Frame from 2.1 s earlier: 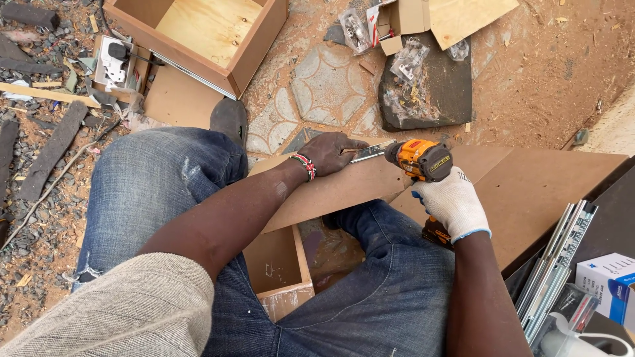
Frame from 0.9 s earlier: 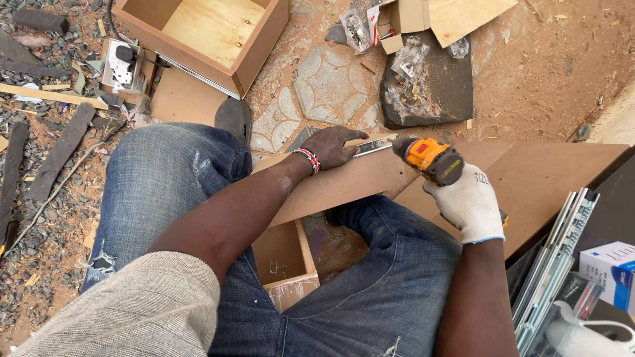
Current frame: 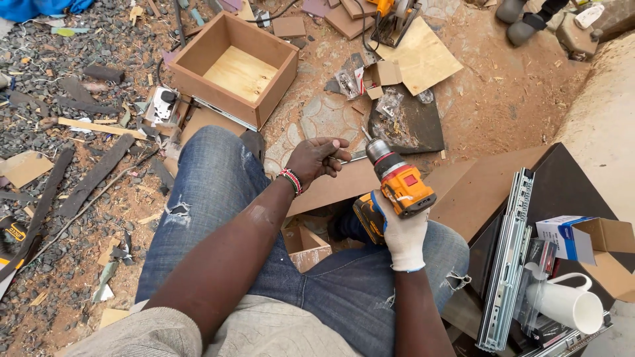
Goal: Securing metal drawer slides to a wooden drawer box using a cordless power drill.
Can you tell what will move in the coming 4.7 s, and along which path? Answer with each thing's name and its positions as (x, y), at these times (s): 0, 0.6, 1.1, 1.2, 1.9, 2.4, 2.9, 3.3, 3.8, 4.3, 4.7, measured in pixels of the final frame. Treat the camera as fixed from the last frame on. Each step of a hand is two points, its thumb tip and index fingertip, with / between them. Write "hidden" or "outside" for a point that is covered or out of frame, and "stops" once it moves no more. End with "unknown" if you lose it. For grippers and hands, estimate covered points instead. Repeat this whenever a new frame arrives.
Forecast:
orange and black cordless drill: (400, 185) (389, 194) (371, 195) (367, 196) (349, 200) (344, 196) (338, 192) (339, 193) (339, 197) (383, 187) (388, 175)
left hand: (335, 142)/(345, 143) (313, 154)/(323, 145) (316, 148)/(325, 148) (315, 148)/(324, 150) (306, 151)/(315, 148) (307, 150)/(312, 152) (300, 147)/(307, 157) (301, 148)/(303, 157) (301, 152)/(303, 160) (305, 185)/(299, 166) (301, 182)/(300, 170)
right hand: (377, 197)/(390, 189) (365, 208)/(384, 193) (354, 211)/(367, 204) (351, 212)/(361, 206) (342, 218)/(349, 212) (336, 214)/(343, 206) (333, 210)/(338, 200) (333, 209)/(338, 200) (341, 212)/(341, 192) (384, 200)/(388, 176) (387, 191)/(394, 168)

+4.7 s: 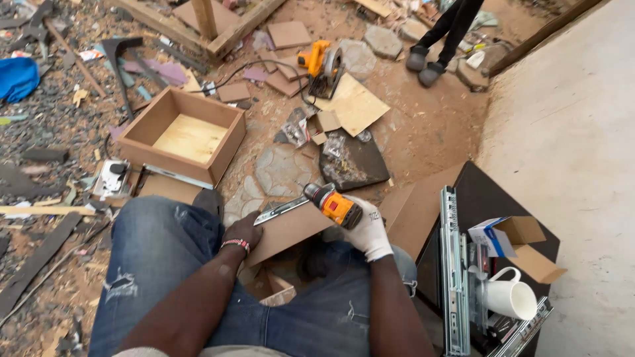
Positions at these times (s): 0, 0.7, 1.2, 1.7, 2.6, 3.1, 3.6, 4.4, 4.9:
orange and black cordless drill: (336, 207) (319, 215) (314, 213) (312, 212) (311, 211) (310, 210) (312, 210) (312, 208) (324, 209)
left hand: (261, 224)/(259, 212) (267, 224)/(262, 217) (269, 223)/(267, 218) (270, 221)/(274, 213) (270, 223)/(274, 212) (271, 222)/(274, 211) (273, 221)/(276, 210) (274, 218)/(274, 206) (312, 182)/(316, 171)
right hand: (338, 223)/(341, 200) (328, 227)/(330, 221) (322, 229)/(328, 222) (318, 227)/(327, 221) (316, 227)/(327, 222) (317, 225)/(326, 221) (318, 227)/(328, 222) (321, 222)/(327, 217) (324, 223)/(331, 219)

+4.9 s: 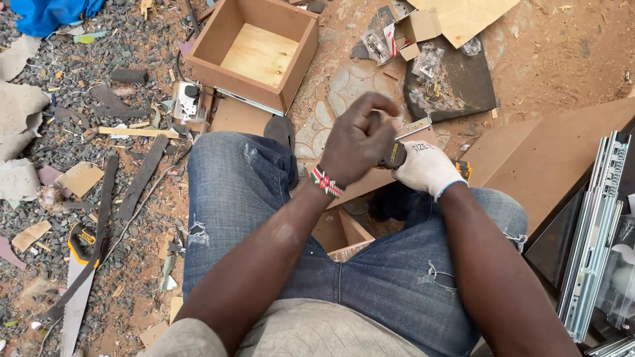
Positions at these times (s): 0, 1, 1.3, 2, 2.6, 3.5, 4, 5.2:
orange and black cordless drill: (393, 155) (375, 145) (369, 141) (366, 140) (370, 140) (362, 148) (366, 150) (344, 164)
left hand: (391, 127)/(397, 112) (335, 162)/(337, 152) (336, 163)/(338, 156) (336, 162)/(337, 161) (334, 162)/(338, 162) (331, 160)/(334, 156) (328, 157)/(333, 154) (333, 163)/(332, 157)
right hand: (393, 171)/(400, 165) (385, 158)/(394, 157) (382, 151)/(391, 155) (380, 156)/(390, 159) (383, 155)/(390, 157) (376, 163)/(384, 164) (373, 167)/(379, 163) (369, 167)/(357, 160)

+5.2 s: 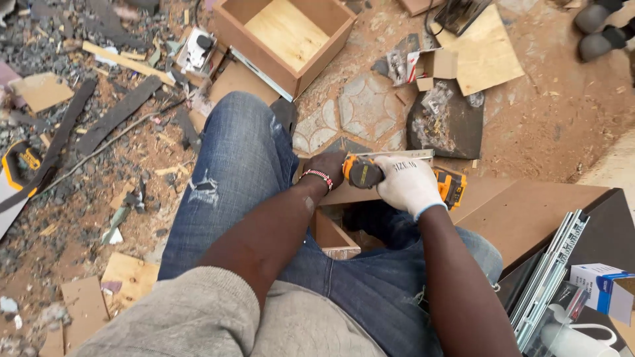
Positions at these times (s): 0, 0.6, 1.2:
orange and black cordless drill: (364, 172) (487, 208) (470, 217)
left hand: (341, 167)/(340, 161) (355, 164)/(349, 151) (327, 186)/(339, 178)
right hand: (388, 182)/(376, 172) (463, 199)/(459, 208) (445, 208)/(441, 215)

